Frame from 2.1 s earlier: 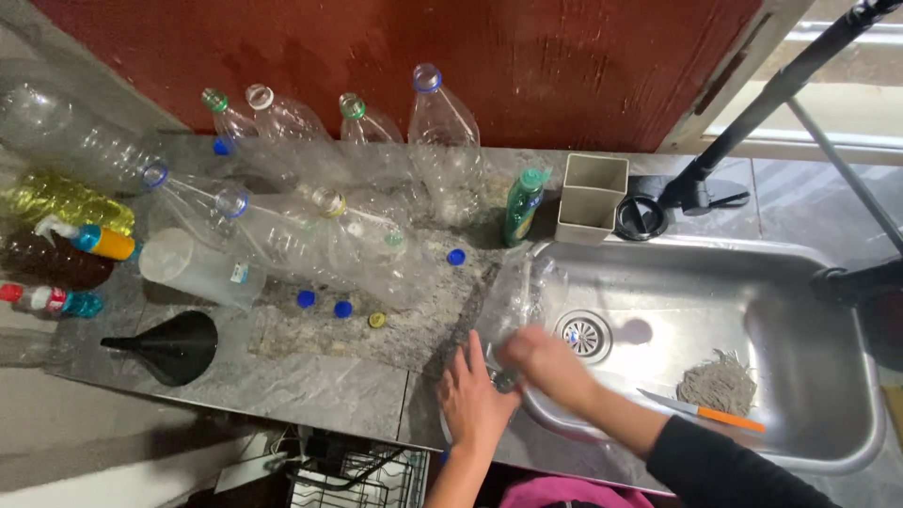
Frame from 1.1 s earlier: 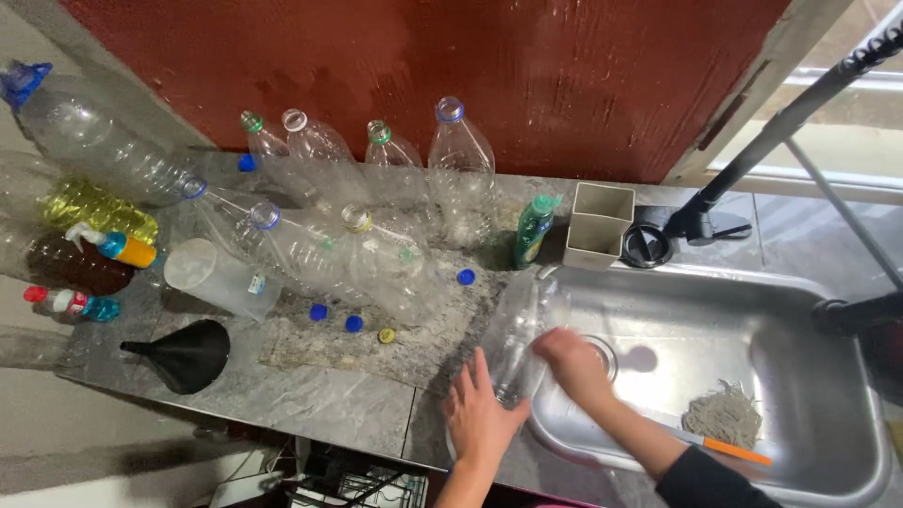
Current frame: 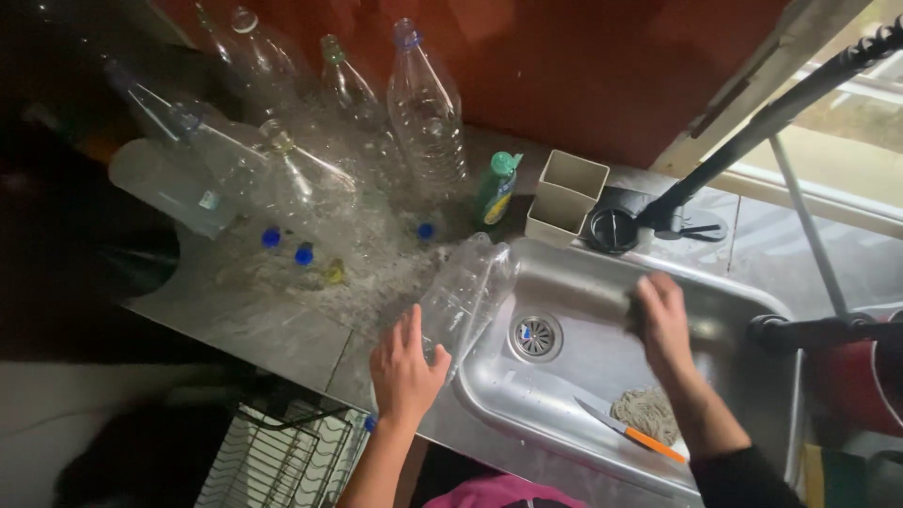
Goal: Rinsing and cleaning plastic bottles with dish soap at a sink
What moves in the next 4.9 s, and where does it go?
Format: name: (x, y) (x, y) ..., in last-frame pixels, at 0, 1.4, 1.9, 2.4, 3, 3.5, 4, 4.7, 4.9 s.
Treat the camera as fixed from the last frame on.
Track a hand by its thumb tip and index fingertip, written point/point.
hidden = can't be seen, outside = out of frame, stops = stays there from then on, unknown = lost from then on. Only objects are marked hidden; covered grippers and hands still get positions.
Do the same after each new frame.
small dark steel wool scrubber: (636, 313) hidden hidden hidden hidden hidden (457, 316) stops
left hand: (437, 348)/(415, 307) (462, 363)/(414, 308) (458, 370)/(416, 310) (461, 369)/(418, 312) (474, 370)/(424, 307) (471, 366)/(420, 308) stops

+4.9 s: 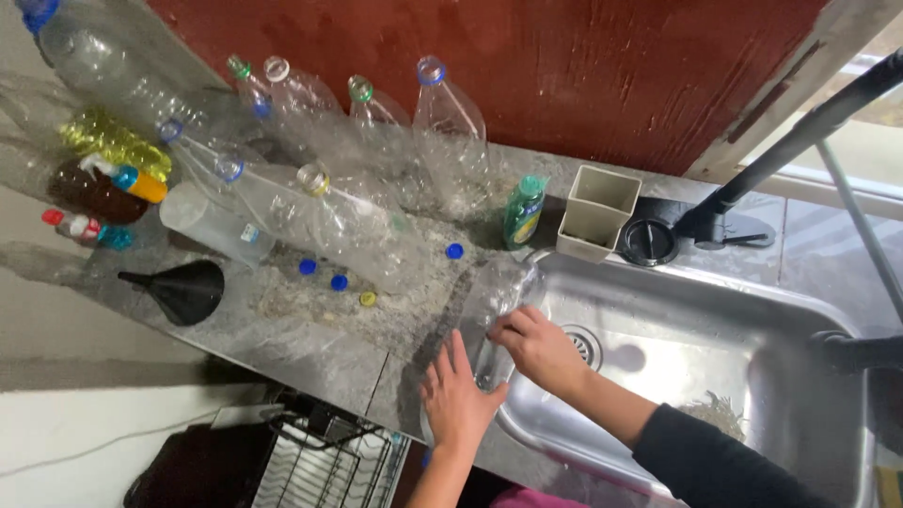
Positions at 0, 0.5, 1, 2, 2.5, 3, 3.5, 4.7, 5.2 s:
right hand: (501, 339)/(492, 337) (508, 352)/(495, 346) (493, 389)/(486, 380) (520, 355)/(504, 347) (488, 372)/(475, 351) (493, 363)/(481, 351) (501, 353)/(498, 348) (505, 347)/(496, 337) (498, 359)/(492, 349)

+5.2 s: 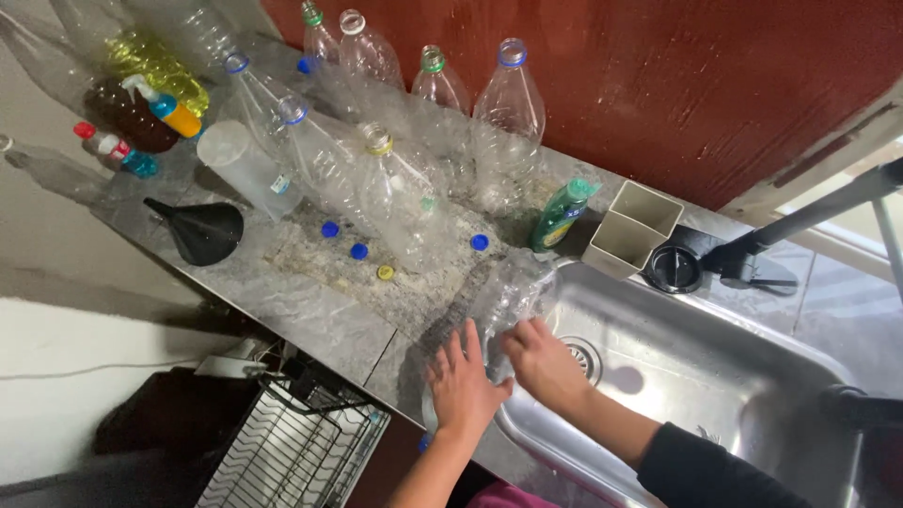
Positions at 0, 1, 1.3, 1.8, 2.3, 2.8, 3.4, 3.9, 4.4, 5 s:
small dark steel wool scrubber: hidden (522, 329) (511, 347) (491, 379) stops
left hand: (510, 384)/(467, 323) (511, 383)/(469, 323) (511, 381)/(467, 323) (491, 381)/(466, 322) (499, 379)/(468, 323) (482, 377)/(467, 324) (509, 401)/(471, 321) (504, 400)/(470, 323) stops
right hand: (511, 354)/(505, 344) (523, 335)/(518, 327) (502, 377)/(489, 363) (498, 383)/(488, 374) (502, 385)/(493, 374) (496, 380)/(491, 374) (504, 382)/(499, 377) (514, 379)/(504, 378) (502, 387)/(492, 381) (508, 389)/(499, 393)

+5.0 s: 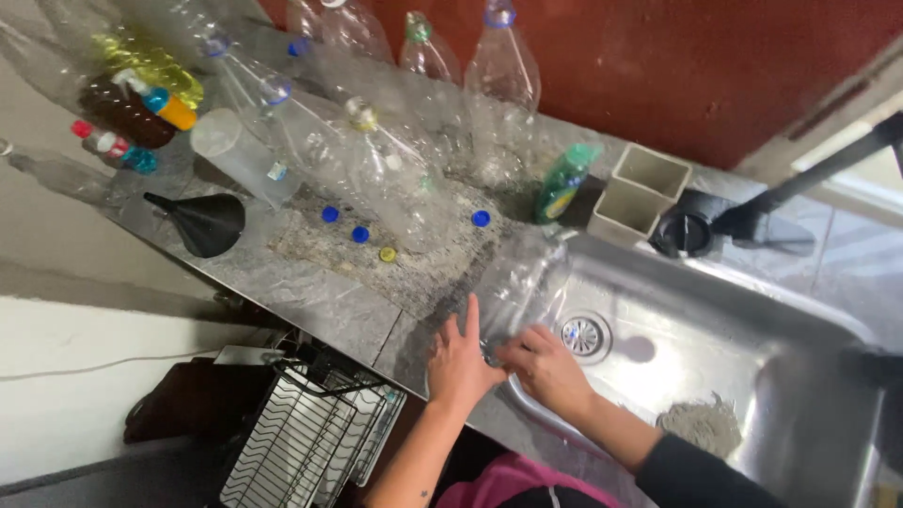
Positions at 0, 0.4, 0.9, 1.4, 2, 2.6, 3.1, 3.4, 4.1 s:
right hand: (512, 362)/(503, 366) (507, 359)/(496, 354) (512, 363)/(497, 354) (499, 340)/(490, 338) (506, 352)/(496, 350) (509, 339)/(504, 340) (503, 358)/(497, 358) stops

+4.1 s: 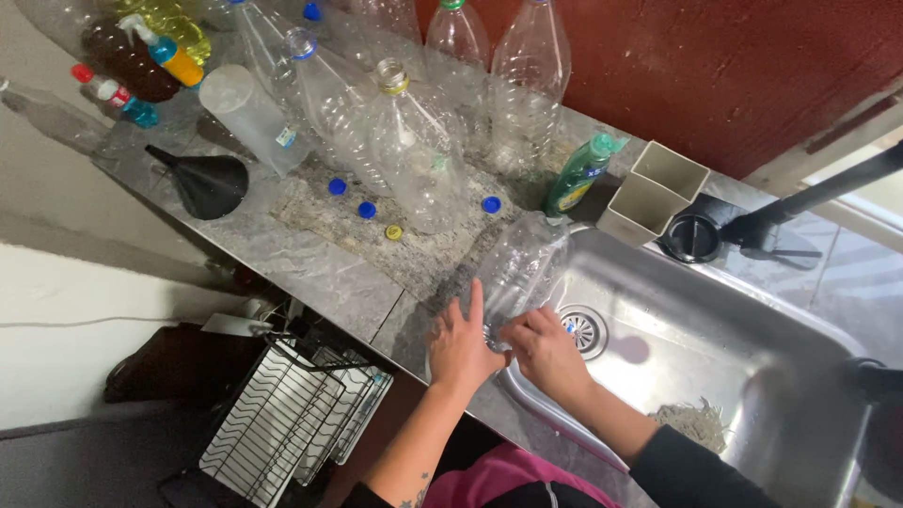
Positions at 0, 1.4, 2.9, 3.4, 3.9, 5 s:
left hand: (509, 358)/(473, 282) (509, 360)/(473, 284) (504, 322)/(476, 280) (519, 344)/(479, 278) (498, 317)/(481, 282) (476, 307)/(486, 281)
right hand: (512, 339)/(504, 339) (502, 334)/(497, 332) (799, 409)/(797, 392) unknown

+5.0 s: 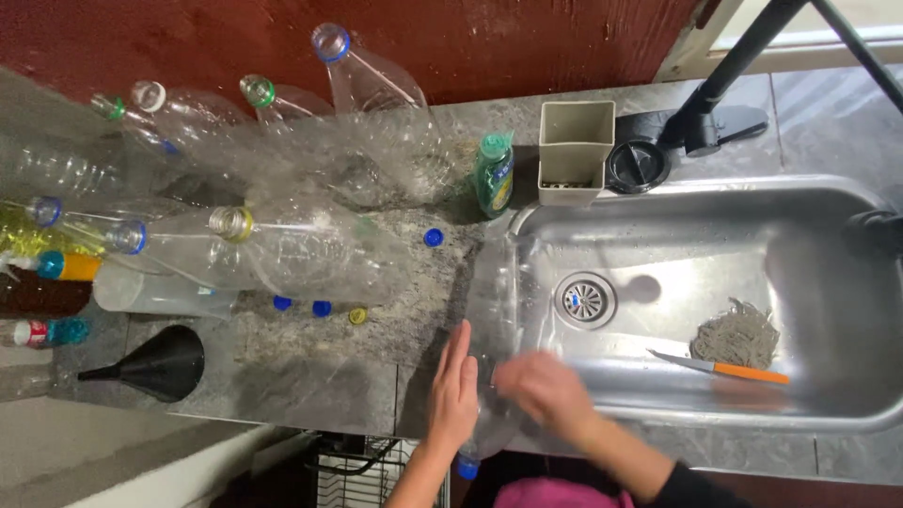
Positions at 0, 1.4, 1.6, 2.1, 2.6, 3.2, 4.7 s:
small dark steel wool scrubber: hidden (577, 307) (509, 347) (507, 360) (516, 353) (517, 333) hidden
left hand: (468, 361)/(466, 326) (506, 352)/(474, 306) (518, 370)/(470, 296) (513, 368)/(482, 297) (526, 373)/(480, 296) stops
right hand: (514, 391)/(501, 388) (557, 303)/(570, 287) (513, 357)/(509, 341) (513, 368)/(503, 360) (521, 359)/(513, 353) (516, 340)/(513, 333) (514, 356)/(515, 353)

